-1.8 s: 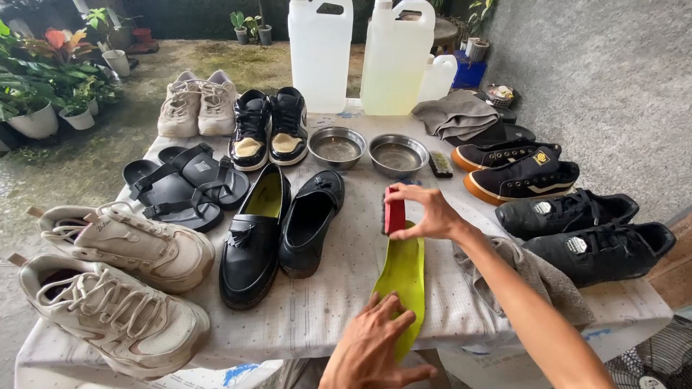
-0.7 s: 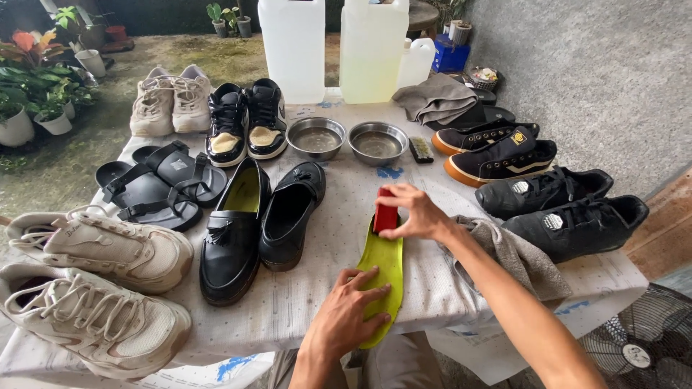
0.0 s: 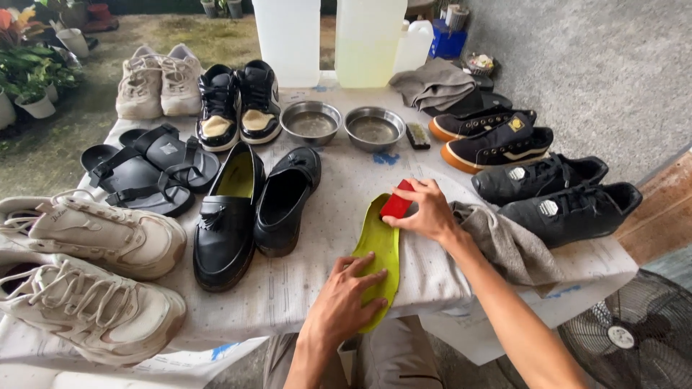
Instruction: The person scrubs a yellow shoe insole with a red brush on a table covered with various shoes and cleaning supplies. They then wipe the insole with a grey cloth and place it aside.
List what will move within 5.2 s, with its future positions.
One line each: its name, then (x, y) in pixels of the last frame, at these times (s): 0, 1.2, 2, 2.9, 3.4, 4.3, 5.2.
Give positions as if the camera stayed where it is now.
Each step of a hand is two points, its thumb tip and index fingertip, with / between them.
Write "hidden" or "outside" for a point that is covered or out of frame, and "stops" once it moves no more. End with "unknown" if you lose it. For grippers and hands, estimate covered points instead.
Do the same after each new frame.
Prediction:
red brush: (397, 202) (359, 237) (380, 213) (375, 234) (366, 230) (348, 199) (361, 179)
left hand: (387, 302)/(386, 271) (392, 296)/(392, 293) (393, 297)/(381, 268) (392, 298)/(389, 270) (401, 306)/(395, 279) (400, 304)/(408, 281) (402, 305)/(408, 288)
right hand: (386, 222)/(392, 189) (339, 249)/(367, 221) (361, 221)/(390, 204) (353, 248)/(377, 214) (352, 254)/(364, 211) (339, 220)/(342, 192) (347, 200)/(352, 171)

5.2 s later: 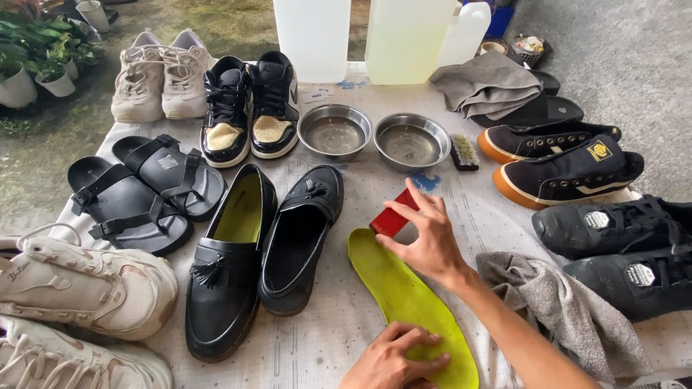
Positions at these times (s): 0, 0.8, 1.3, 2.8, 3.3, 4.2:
yellow insole: (411, 303) (411, 302) (414, 307) (422, 314) stops
red brush: (395, 214) (389, 217) (397, 206) (411, 213) (419, 215) (417, 236)
left hand: (437, 381)/(446, 360) (434, 380)/(448, 361) (439, 388)/(450, 374) outside outside outside/(443, 387)
right hand: (376, 240)/(385, 203) (371, 242)/(379, 208) (379, 235)/(389, 202) (402, 251)/(405, 211) (414, 257)/(410, 212) (413, 273)/(406, 229)

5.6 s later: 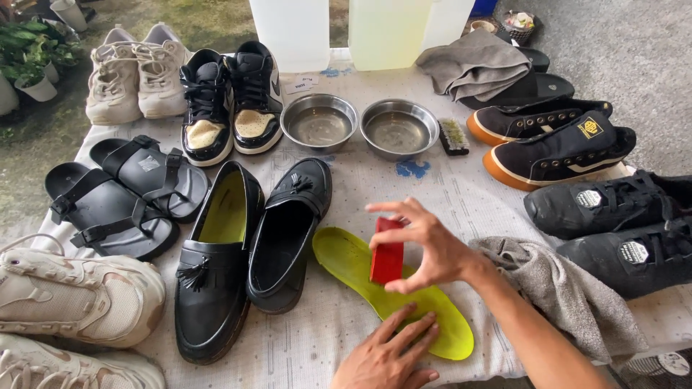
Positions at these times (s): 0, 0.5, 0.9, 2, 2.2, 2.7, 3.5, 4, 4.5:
yellow insole: (396, 298) (412, 304) (426, 307) (379, 301) (380, 300) (382, 298) (376, 298) (376, 296) (369, 295)
red brush: (387, 251) (375, 259) (395, 228) (403, 236) (410, 204) (412, 203) (405, 229) (402, 222) (393, 228)
left hand: (438, 373)/(438, 327) (439, 380)/(435, 347) (424, 358)/(419, 364) outside/(381, 350) outside/(380, 352) outside/(379, 353) (359, 381)/(380, 350) (362, 360)/(382, 346) outside/(389, 341)
right hand: (388, 291)/(372, 247) (375, 301)/(358, 255) (394, 264)/(379, 224) (405, 268)/(384, 232) (405, 233)/(396, 197) (406, 235)/(396, 199) (404, 263)/(385, 225) (398, 253)/(386, 217) (387, 262)/(377, 222)

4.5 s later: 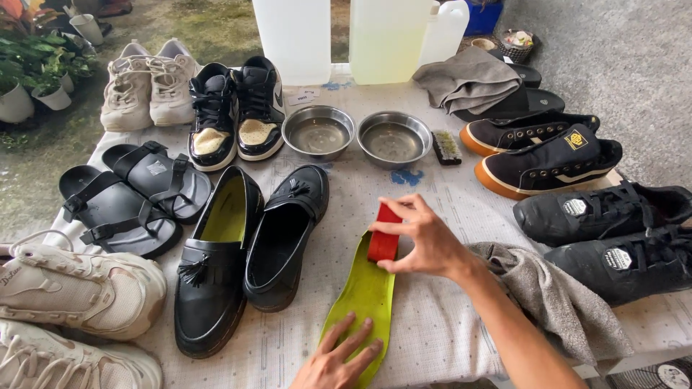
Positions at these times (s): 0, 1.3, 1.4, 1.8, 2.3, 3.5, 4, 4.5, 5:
yellow insole: (363, 298) (368, 281) (368, 282) (368, 279) (362, 299) (361, 307) (361, 322) (364, 309) (362, 306)
red brush: (385, 231) (390, 198) (375, 212) (394, 197) (338, 260) (309, 311) stops
grey terry cloth: (551, 297) (551, 297) (551, 297) (551, 297) (551, 297) (527, 287) (392, 300) (400, 254) (396, 250)
left hand: outside/(382, 344) (360, 338)/(347, 284) (363, 339)/(346, 286) (368, 342)/(347, 287) (379, 349)/(349, 318) (378, 355)/(346, 315) stops
right hand: (381, 265)/(371, 227) (390, 235)/(393, 195) (380, 258)/(379, 209) (399, 225)/(408, 187) (408, 221)/(402, 196) (503, 284)/(491, 257) (375, 303)/(356, 297) (372, 224)/(369, 226) (373, 237)/(358, 236)

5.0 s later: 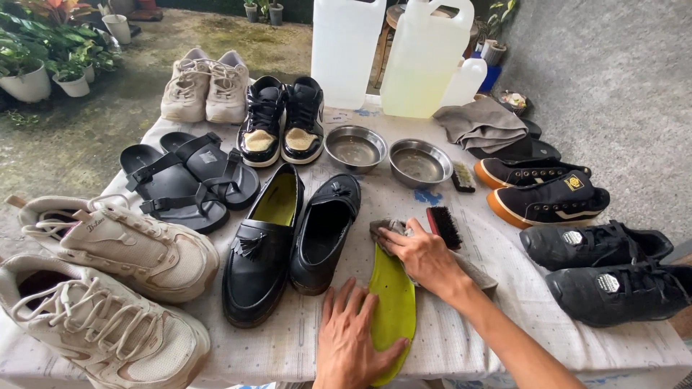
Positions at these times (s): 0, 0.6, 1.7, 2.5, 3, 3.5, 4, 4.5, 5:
yellow insole: (391, 298) (393, 296) (392, 294) (394, 300) (395, 290) (412, 265) (420, 259) (422, 259) (414, 259)
red brush: (443, 227) (443, 227) (461, 223) (421, 239) (424, 237) (474, 242) (478, 215) (477, 205) (449, 214)
grey terry cloth: (424, 253) (443, 245) (542, 285) stops
left hand: (407, 341)/(377, 302) (407, 339)/(375, 298) (405, 339)/(375, 300) (389, 340)/(377, 294) (389, 334)/(380, 281) (386, 280)/(390, 250) (404, 274)/(424, 253) (402, 273)/(418, 244) (417, 274)/(410, 241)
right hand: (402, 241)/(387, 240) (432, 237)/(417, 239) (433, 247)/(461, 231) (393, 281)/(382, 258) (422, 310)/(408, 250) (441, 294)/(446, 242) (438, 282)/(438, 239) (438, 281)/(437, 241) (440, 298)/(424, 258)

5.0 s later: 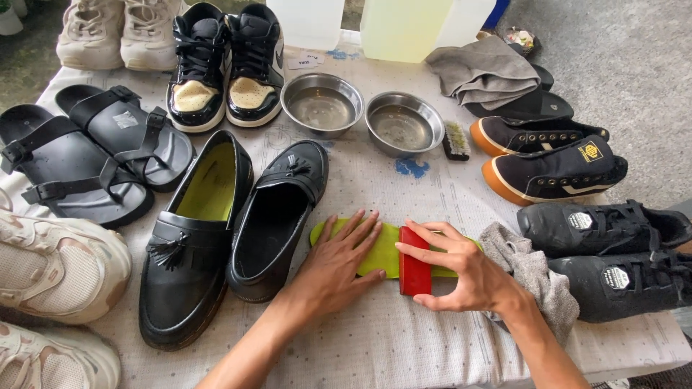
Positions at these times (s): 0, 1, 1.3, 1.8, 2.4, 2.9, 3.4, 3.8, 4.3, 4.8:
yellow insole: (387, 251) (389, 246) (391, 246) (392, 247) (389, 248) (395, 247) (407, 283) (437, 312) (427, 319) (426, 308)
red brush: (414, 260) (425, 234) (431, 235) (424, 215) (425, 224) (433, 234) (437, 225) (408, 250) (423, 272) (416, 257)
left hand: (389, 272)/(384, 226) (383, 271)/(382, 225) (380, 272)/(382, 226) (382, 271)/(384, 227) (384, 273)/(382, 228) (386, 281)/(379, 234) (408, 305)/(376, 288) (394, 339)/(386, 340) (396, 274)/(388, 215) (380, 273)/(388, 214)
right hand: (414, 300)/(399, 251) (419, 267)/(408, 218) (430, 270)/(417, 221) (418, 248)/(413, 202) (411, 255)/(417, 213) (424, 267)/(418, 220) (414, 244)/(436, 205) (400, 283)/(404, 228) (407, 304)/(419, 253) (398, 285)/(414, 243)

